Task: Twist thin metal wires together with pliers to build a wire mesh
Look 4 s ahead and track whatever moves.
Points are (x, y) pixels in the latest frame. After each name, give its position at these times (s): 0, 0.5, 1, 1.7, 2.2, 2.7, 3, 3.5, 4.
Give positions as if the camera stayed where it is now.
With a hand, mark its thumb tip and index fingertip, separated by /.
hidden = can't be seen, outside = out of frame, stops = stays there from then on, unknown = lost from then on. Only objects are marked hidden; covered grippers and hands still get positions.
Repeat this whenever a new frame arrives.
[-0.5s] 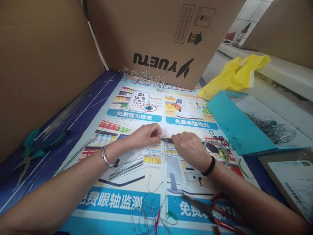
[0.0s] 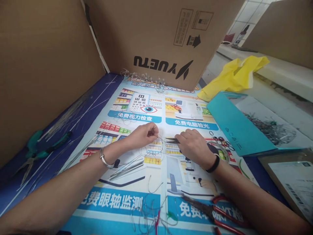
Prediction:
yellow-handled needle-nose pliers: (176, 140) (175, 138) (175, 140) (176, 145) (176, 144) (177, 145) (178, 145) (177, 145) (177, 149)
looped thin wire mesh: (156, 146) (157, 145) (158, 147) (159, 148) (159, 148) (160, 149) (161, 149) (164, 152) (164, 154)
left hand: (156, 137)/(156, 135) (157, 137)/(157, 135) (155, 138)/(157, 138) (155, 139)/(157, 138) (155, 139)/(157, 139) (155, 139)/(158, 139) (156, 140)/(161, 139) (167, 142)/(164, 145) (166, 142)/(161, 145)
right hand: (179, 140)/(178, 140) (180, 137)/(180, 140) (177, 141)/(179, 143) (175, 146)/(181, 148) (175, 147)/(180, 149) (180, 146)/(184, 149) (181, 145)/(184, 149) (181, 145)/(184, 149) (179, 150)/(184, 152)

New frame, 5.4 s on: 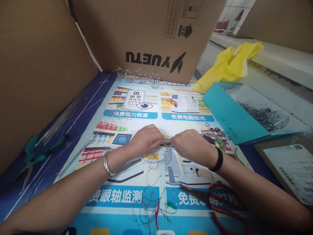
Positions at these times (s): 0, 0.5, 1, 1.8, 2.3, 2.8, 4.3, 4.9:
yellow-handled needle-nose pliers: (171, 144) (175, 145) (175, 138) (172, 141) (171, 141) (171, 141) (167, 139) (166, 137)
looped thin wire mesh: (162, 154) (162, 154) (161, 150) (161, 149) (161, 149) (161, 149) (159, 146) (158, 144)
left hand: (165, 140)/(164, 143) (163, 141)/(161, 144) (159, 137)/(156, 140) (158, 136)/(157, 139) (158, 136)/(159, 139) (157, 136)/(160, 138) (158, 133)/(156, 135) (157, 132)/(155, 134)
right hand: (179, 143)/(179, 147) (175, 147)/(181, 146) (175, 141)/(179, 142) (174, 143)/(179, 144) (175, 141)/(179, 145) (175, 142)/(179, 144) (173, 141)/(174, 143) (175, 139)/(173, 141)

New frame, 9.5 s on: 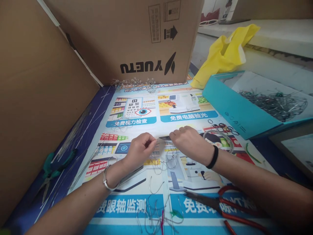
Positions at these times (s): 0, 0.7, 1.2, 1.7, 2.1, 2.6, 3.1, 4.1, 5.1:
yellow-handled needle-nose pliers: (169, 138) (169, 145) (170, 149) (173, 151) (176, 147) (173, 152) (172, 148) (166, 140) (164, 142)
looped thin wire mesh: (162, 155) (159, 149) (159, 150) (159, 160) (162, 164) (164, 164) (165, 164) (154, 155) (156, 156)
left hand: (155, 140)/(152, 145) (150, 137)/(149, 141) (155, 146)/(154, 148) (154, 155)/(156, 157) (156, 160)/(156, 162) (159, 163)/(160, 165) (158, 164)/(161, 165) (145, 141)/(144, 145) (148, 143)/(147, 148)
right hand: (176, 139)/(176, 141) (162, 145)/(170, 155) (165, 151)/(175, 160) (171, 155)/(184, 164) (172, 149)/(186, 159) (172, 155)/(186, 162) (168, 151)/(183, 160) (166, 146)/(166, 138) (169, 145)/(171, 142)

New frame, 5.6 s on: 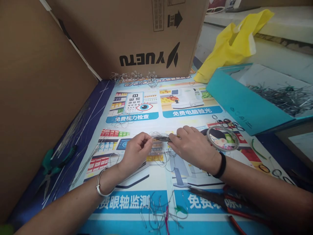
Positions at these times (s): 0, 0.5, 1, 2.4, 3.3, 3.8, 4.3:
left hand: (151, 140)/(151, 144) (153, 140)/(152, 144) (154, 142)/(153, 146) (150, 146)/(158, 145) (154, 144)/(156, 147) stops

